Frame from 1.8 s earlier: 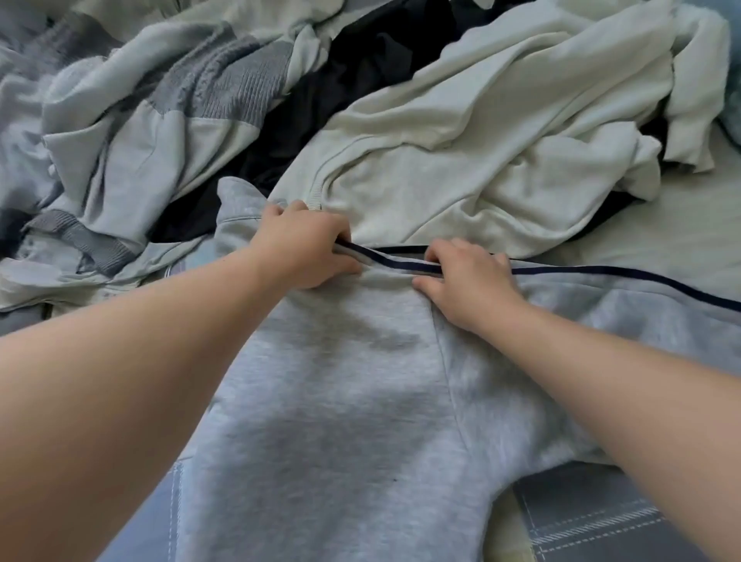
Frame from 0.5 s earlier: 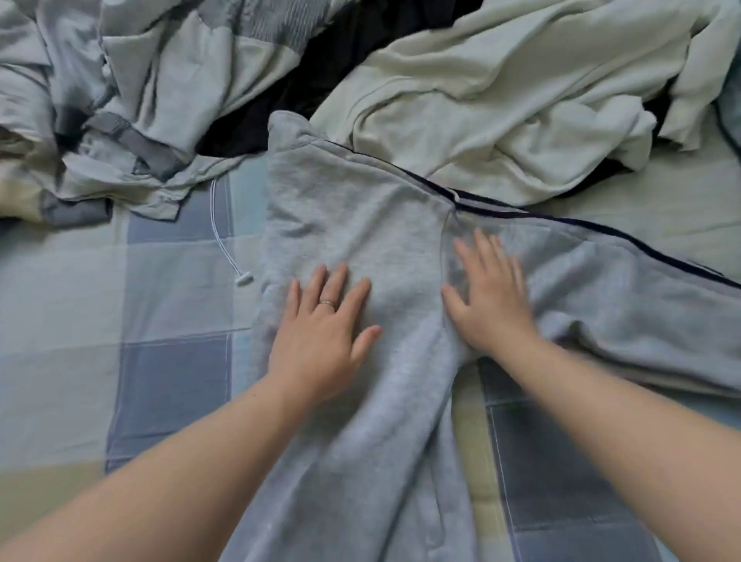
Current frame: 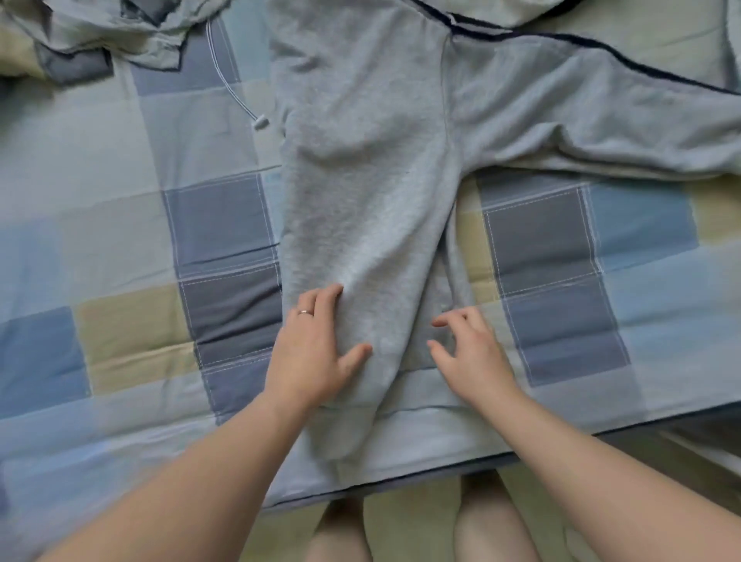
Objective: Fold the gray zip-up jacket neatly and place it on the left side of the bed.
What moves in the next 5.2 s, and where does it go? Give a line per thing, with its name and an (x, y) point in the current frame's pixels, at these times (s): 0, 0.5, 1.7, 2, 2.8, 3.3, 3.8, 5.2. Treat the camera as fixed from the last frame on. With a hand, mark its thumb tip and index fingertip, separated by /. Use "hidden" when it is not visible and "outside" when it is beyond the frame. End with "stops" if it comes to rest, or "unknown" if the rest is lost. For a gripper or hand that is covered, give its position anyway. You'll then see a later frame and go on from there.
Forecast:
left hand: (368, 346)/(338, 289) (319, 430)/(323, 402) (361, 459)/(337, 388) (321, 435)/(336, 408) (381, 436)/(381, 408) (415, 361)/(420, 310) (412, 359)/(421, 310) (403, 399)/(381, 352)
right hand: (430, 343)/(433, 325) (361, 457)/(388, 376) (400, 421)/(401, 414) (485, 412)/(467, 392) (486, 422)/(484, 409) (450, 275)/(463, 275) (486, 268)/(490, 284) (426, 382)/(427, 329)

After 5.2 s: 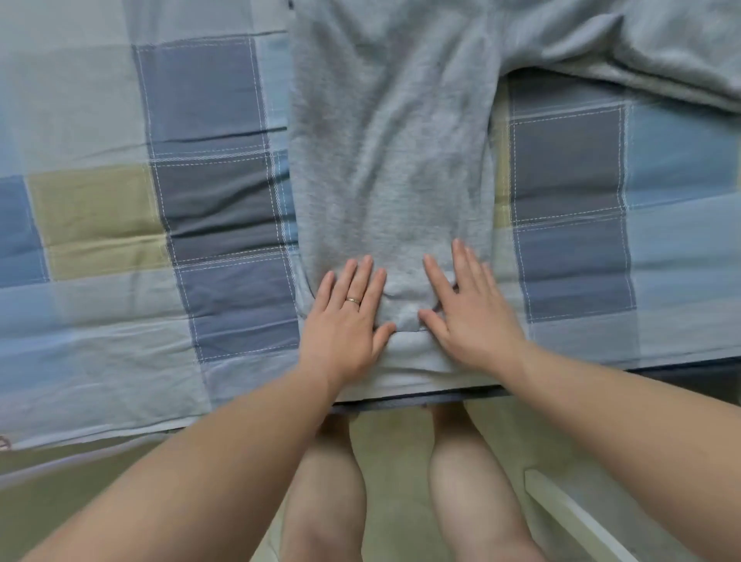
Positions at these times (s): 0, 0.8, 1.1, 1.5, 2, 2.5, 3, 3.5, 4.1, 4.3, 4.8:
gray zip-up jacket with navy stripes: (394, 104) (409, 67) (409, 67) (459, 31) outside outside (397, 91) (399, 122) (391, 106) (389, 99) (385, 125)
left hand: (392, 321)/(374, 272) (430, 236)/(417, 223) (604, 145)/(586, 140) outside outside outside outside outside outside outside outside
right hand: (419, 306)/(427, 251) (572, 221)/(555, 217) outside outside outside outside outside outside outside outside outside

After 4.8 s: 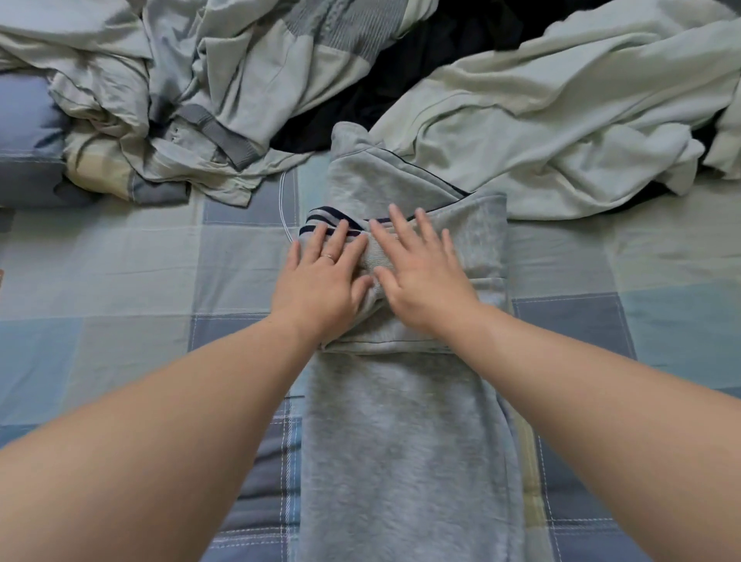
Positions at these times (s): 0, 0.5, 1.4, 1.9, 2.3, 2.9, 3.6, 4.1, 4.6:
gray zip-up jacket with navy stripes: (405, 365) (411, 380) (407, 378) (407, 387) (417, 442) outside (407, 495) (399, 420) (406, 419)
left hand: (367, 272)/(362, 231) (357, 292)/(355, 248) outside/(291, 551) outside outside unknown
right hand: (375, 264)/(371, 216) (375, 288)/(381, 248) outside/(509, 524) outside outside unknown

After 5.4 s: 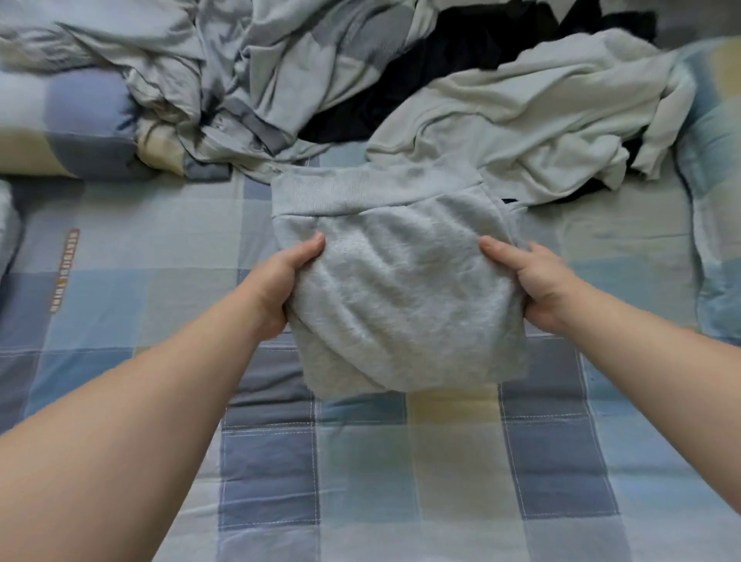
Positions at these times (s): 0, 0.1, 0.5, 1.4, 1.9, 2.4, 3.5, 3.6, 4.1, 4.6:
gray zip-up jacket with navy stripes: (403, 278) (397, 208) (382, 361) (389, 381) (382, 380) (383, 387) outside outside outside outside
left hand: (333, 241)/(340, 255) (319, 201)/(322, 213) (324, 356)/(316, 370) (356, 366)/(364, 328) (355, 352)/(354, 322) (339, 363)/(327, 367) outside outside outside outside
right hand: (476, 244)/(475, 245) (489, 192)/(485, 191) (453, 364)/(457, 369) (387, 405)/(408, 352) (388, 392)/(401, 348) (446, 383)/(460, 381) outside/(19, 372) outside/(31, 370) outside outside

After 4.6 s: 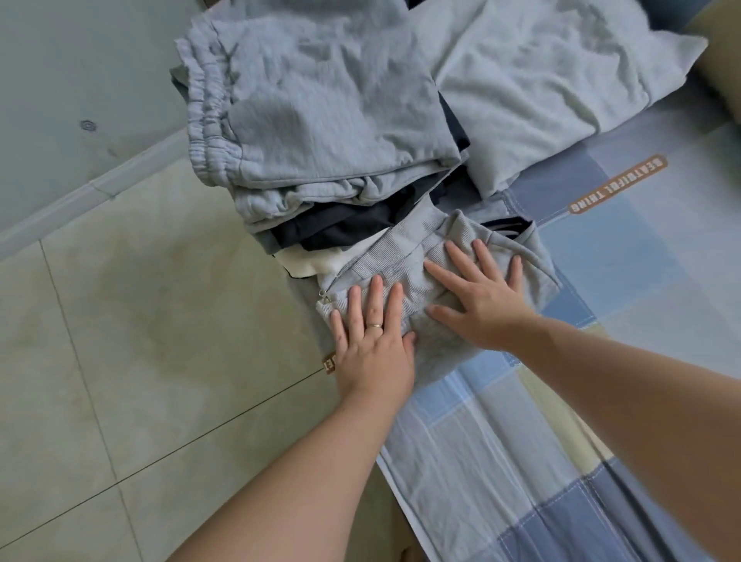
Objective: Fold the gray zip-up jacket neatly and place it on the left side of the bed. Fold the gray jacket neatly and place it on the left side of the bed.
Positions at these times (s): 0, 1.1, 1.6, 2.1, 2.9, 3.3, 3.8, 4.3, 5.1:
gray jacket with darker knit panels: outside outside outside outside outside outside outside outside (648, 521)
left hand: (408, 327)/(390, 281) outside outside outside outside outside outside outside/(722, 551) outside
right hand: (425, 302)/(424, 258) outside outside outside outside outside outside outside outside

